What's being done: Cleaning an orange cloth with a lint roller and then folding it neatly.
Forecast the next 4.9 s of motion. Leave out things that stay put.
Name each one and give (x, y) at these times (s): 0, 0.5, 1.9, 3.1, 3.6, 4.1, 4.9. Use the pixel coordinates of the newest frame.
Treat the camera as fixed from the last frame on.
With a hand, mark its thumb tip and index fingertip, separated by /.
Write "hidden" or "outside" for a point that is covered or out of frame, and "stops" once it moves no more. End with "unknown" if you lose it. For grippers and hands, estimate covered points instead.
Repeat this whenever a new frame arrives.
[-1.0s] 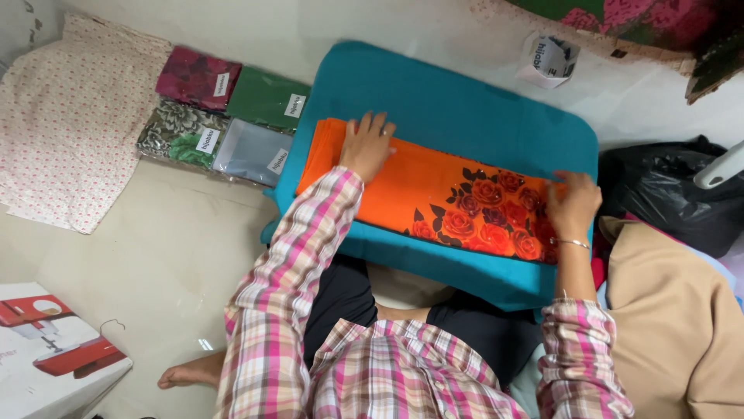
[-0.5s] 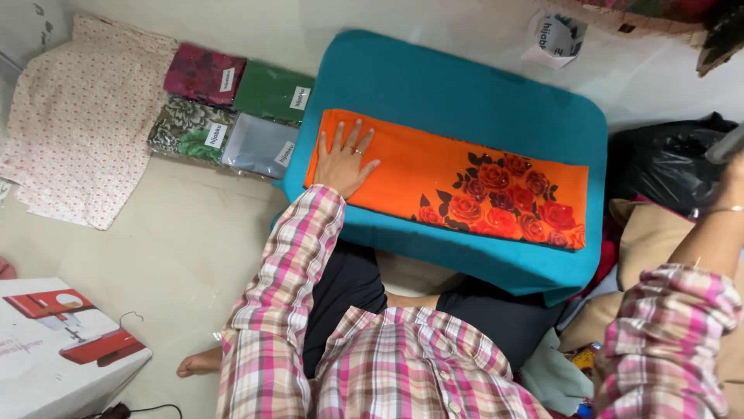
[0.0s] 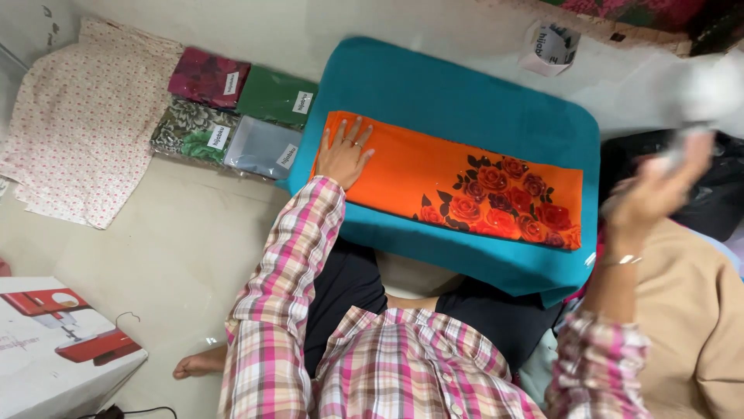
white lint roller: (701, 111) (383, 140) (527, 203) (561, 183) (578, 194) (594, 249) (428, 186)
left hand: (372, 148)/(368, 124) (362, 144)/(359, 111) (383, 161)/(379, 131) (382, 162)/(377, 131) stops
right hand: (661, 163)/(688, 135) (397, 182)/(393, 152) (522, 224)/(535, 210) (549, 213)/(561, 194) (565, 224)/(580, 206) (582, 281)/(595, 264) (424, 226)/(429, 192)

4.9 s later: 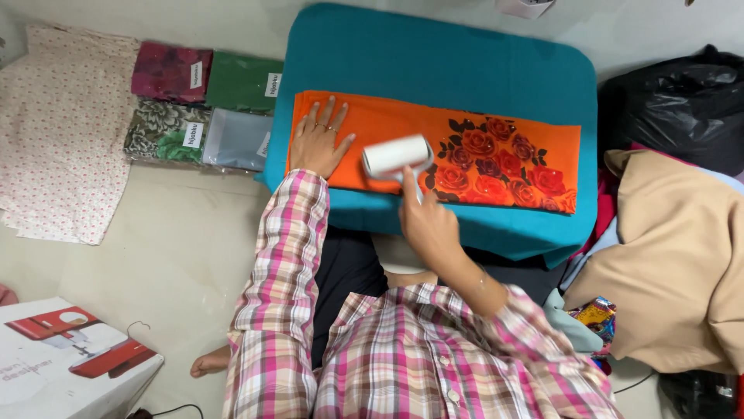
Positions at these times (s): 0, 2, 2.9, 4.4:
orange cloth with rose print: (435, 154) (435, 154) (435, 154) (480, 72)
white lint roller: (400, 164) hidden outside hidden
left hand: (353, 136)/(346, 107) (353, 135)/(343, 104) (457, 262)/(454, 251) (274, 63)/(276, 61)
right hand: (407, 203)/(408, 167) outside (453, 228)/(443, 216) (699, 120)/(692, 107)

